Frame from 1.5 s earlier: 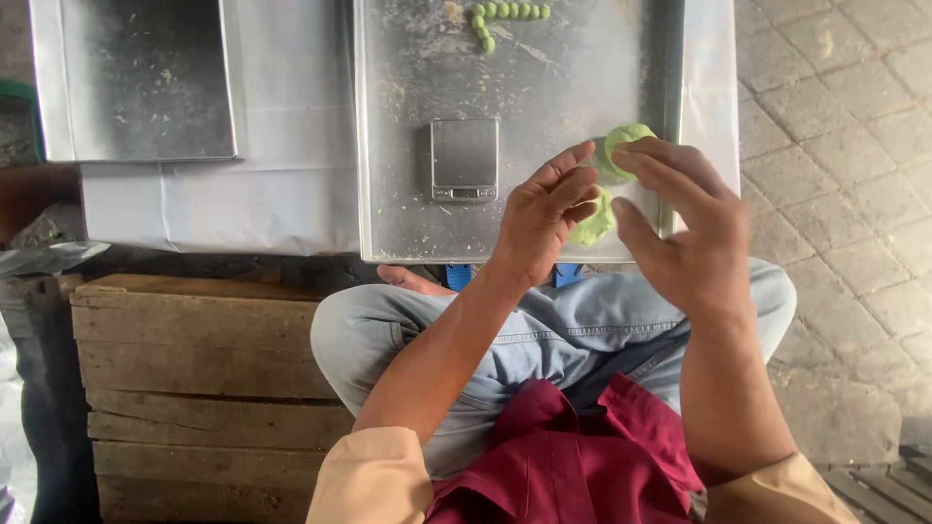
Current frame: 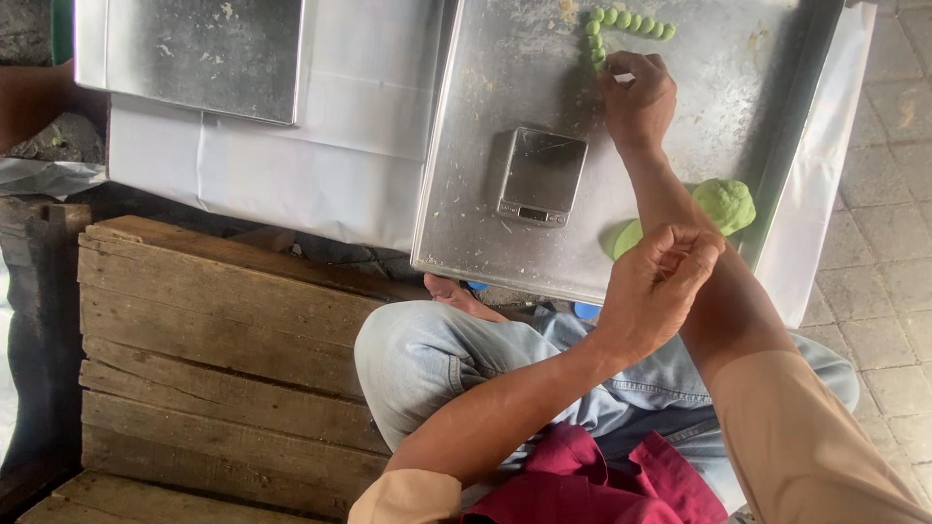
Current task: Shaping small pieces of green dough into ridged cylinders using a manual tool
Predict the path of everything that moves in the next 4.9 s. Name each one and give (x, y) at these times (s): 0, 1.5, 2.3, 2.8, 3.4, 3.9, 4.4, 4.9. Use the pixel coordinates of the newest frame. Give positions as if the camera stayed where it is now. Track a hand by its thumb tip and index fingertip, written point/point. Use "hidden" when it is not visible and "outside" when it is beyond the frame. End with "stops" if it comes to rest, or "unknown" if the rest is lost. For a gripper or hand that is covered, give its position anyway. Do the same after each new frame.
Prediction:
small green dough ball: hidden hidden hidden outside (863, 186) (732, 201) (627, 165) (584, 170)
torn lump of green dough: (626, 239) (626, 239) (638, 233) (641, 217) (655, 201) (688, 209) (710, 203) (710, 203)
left hand: (708, 247)/(718, 250) (693, 242)/(695, 230) (655, 287)/(698, 248) (664, 254)/(675, 222) (694, 235)/(679, 178) (711, 244)/(692, 165) (624, 175)/(635, 162) (572, 161)/(585, 153)
right hand: (606, 72)/(605, 60) (680, 285)/(702, 266) (702, 309)/(713, 302) outside (890, 188)/(898, 184) (743, 201)/(748, 192) (717, 181)/(709, 183) (732, 167)/(721, 172)

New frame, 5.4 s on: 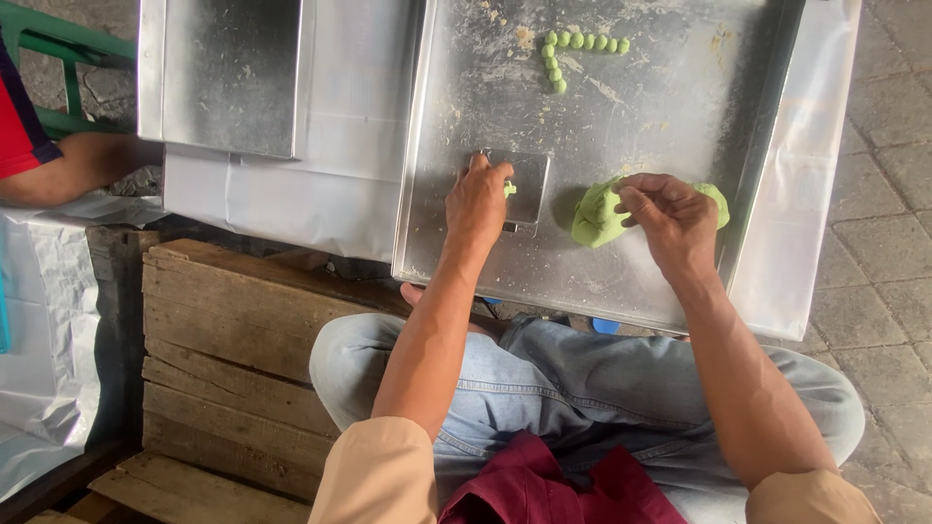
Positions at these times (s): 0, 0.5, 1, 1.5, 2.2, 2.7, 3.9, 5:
small green dough ball: (508, 189) (576, 198) hidden hidden hidden hidden hidden (584, 197)
left hand: (495, 193)/(508, 178) (567, 209)/(571, 195) (601, 193)/(606, 178) (592, 192)/(651, 201) (602, 201)/(658, 194) (618, 198)/(666, 197) (624, 227)/(645, 184) (576, 185)/(598, 163)
right hand: (621, 190)/(625, 186) (581, 217)/(585, 192) (587, 207)/(601, 192) (626, 253)/(622, 156) (626, 270)/(650, 154) (582, 314)/(577, 197) (602, 271)/(625, 163) (641, 181)/(632, 148)

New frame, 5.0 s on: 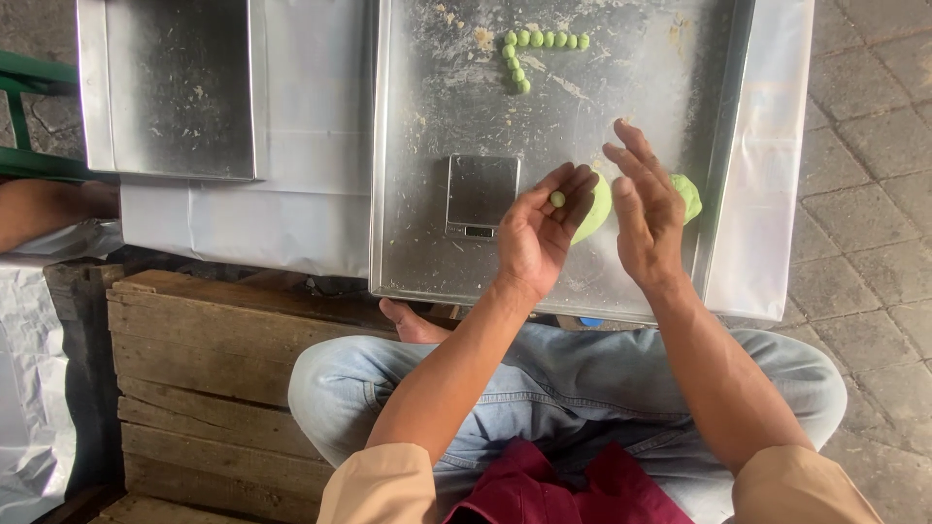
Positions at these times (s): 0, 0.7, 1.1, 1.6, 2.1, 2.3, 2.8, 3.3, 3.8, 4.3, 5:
small green dough ball: (558, 199) (571, 140) (578, 105) (585, 71) (577, 56) stops
left hand: (549, 188)/(569, 164) (494, 168)/(504, 147) (480, 157)/(484, 146) (484, 159)/(494, 145) (492, 160)/(501, 149) (495, 160)/(504, 149) (500, 161)/(509, 150) (503, 158)/(510, 151) (545, 207)/(545, 189) (591, 244)/(594, 193) (583, 247)/(592, 196)
right hand: (612, 182)/(601, 148) (563, 149)/(572, 131) (538, 102)/(533, 99) (588, 71)/(594, 61) (578, 60)/(585, 59) (578, 60)/(580, 60) (583, 62)/(585, 59) (594, 66)/(591, 54) (627, 210)/(627, 198) (596, 196)/(597, 178) (610, 210)/(604, 181)

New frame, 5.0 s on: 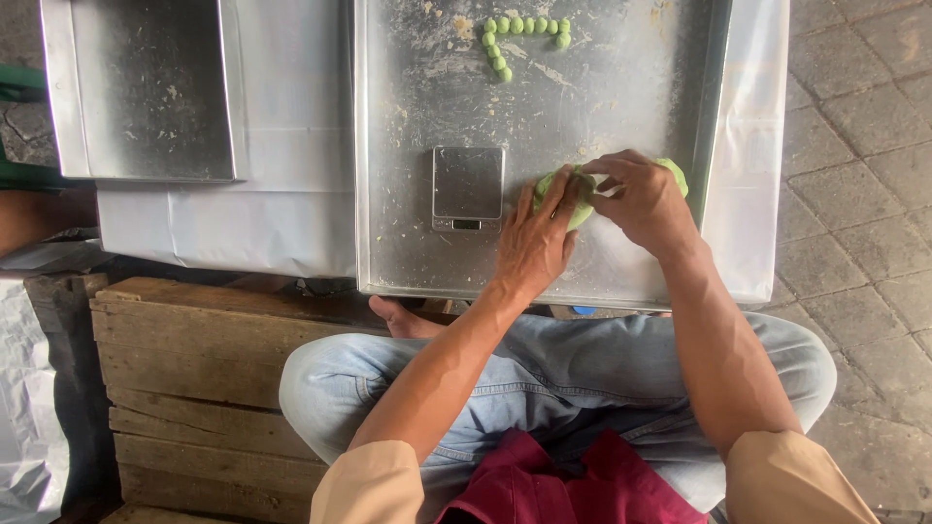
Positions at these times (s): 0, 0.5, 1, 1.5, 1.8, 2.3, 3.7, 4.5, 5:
small green dough ball: hidden hidden (588, 167) (499, 157) (483, 173) (516, 169) hidden hidden hidden
left hand: (570, 235)/(577, 184) (567, 237)/(572, 182) (574, 208)/(567, 159) (499, 169)/(496, 158) (468, 175)/(473, 157) (510, 180)/(509, 171) (568, 183)/(619, 174) (553, 266)/(547, 172) (597, 217)/(614, 195)
right hand: (595, 197)/(588, 168) (585, 198)/(588, 190) (612, 167)/(609, 134) (615, 153)/(610, 133) (613, 151)/(605, 139) (567, 182)/(562, 171) (576, 274)/(574, 159) (575, 243)/(579, 140) (590, 227)/(601, 127)

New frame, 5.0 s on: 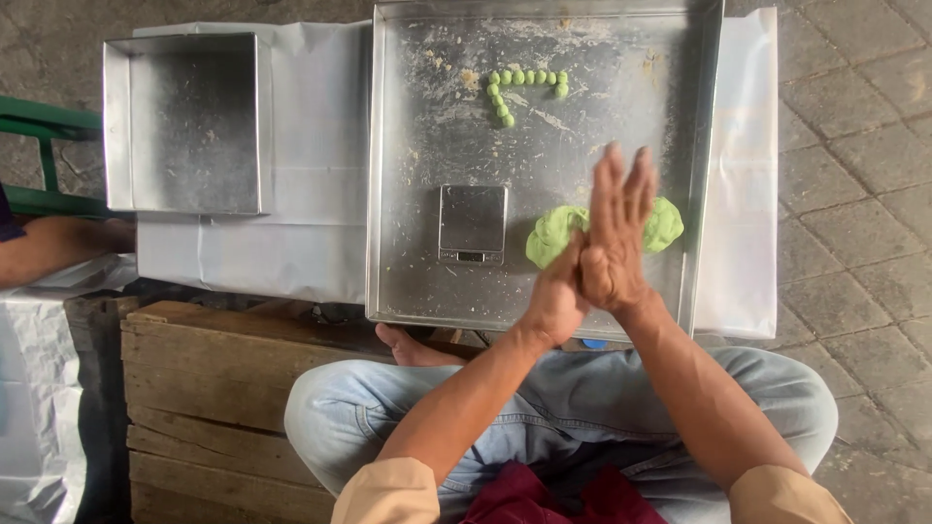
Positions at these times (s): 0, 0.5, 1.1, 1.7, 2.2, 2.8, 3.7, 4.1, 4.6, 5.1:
small green dough ball: hidden hidden hidden (552, 127) (556, 98) stops
small green dough scrap: hidden hidden hidden hidden hidden hidden hidden (590, 231) (618, 202) (580, 216)
left hand: (589, 249)/(606, 229) (552, 202)/(596, 180) (586, 228)/(595, 220) (562, 133)/(551, 128) (555, 104)/(551, 93) (554, 111)/(548, 86) (572, 251)/(572, 217) (569, 245)/(571, 211) (574, 245)/(570, 206) (579, 222)/(571, 212)
right hand: (578, 259)/(586, 167) (553, 258)/(568, 173) (638, 177)/(667, 122) (693, 150)/(698, 117) (686, 143)/(695, 114) (659, 154)/(667, 128) (583, 232)/(588, 218) (590, 239)/(590, 223) (619, 208)/(629, 193) (580, 231)/(589, 206)

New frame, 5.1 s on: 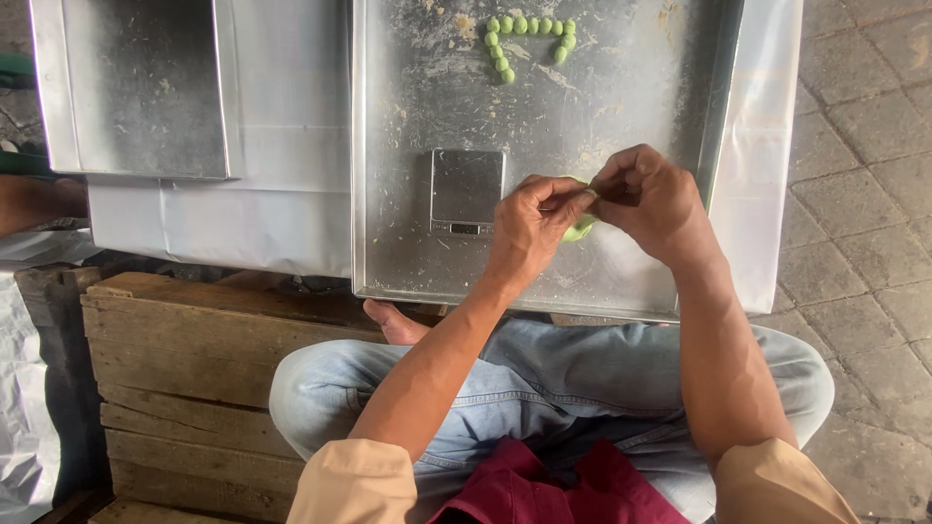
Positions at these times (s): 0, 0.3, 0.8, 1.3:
small green dough scrap: (591, 191) (582, 193) (605, 164) (611, 167)
left hand: (592, 198)/(581, 187) (587, 198)/(575, 191) (559, 205)/(561, 206) (561, 205)/(557, 200)
right hand: (589, 207)/(601, 180) (584, 210)/(599, 181) (616, 164)/(617, 155) (613, 171)/(621, 154)

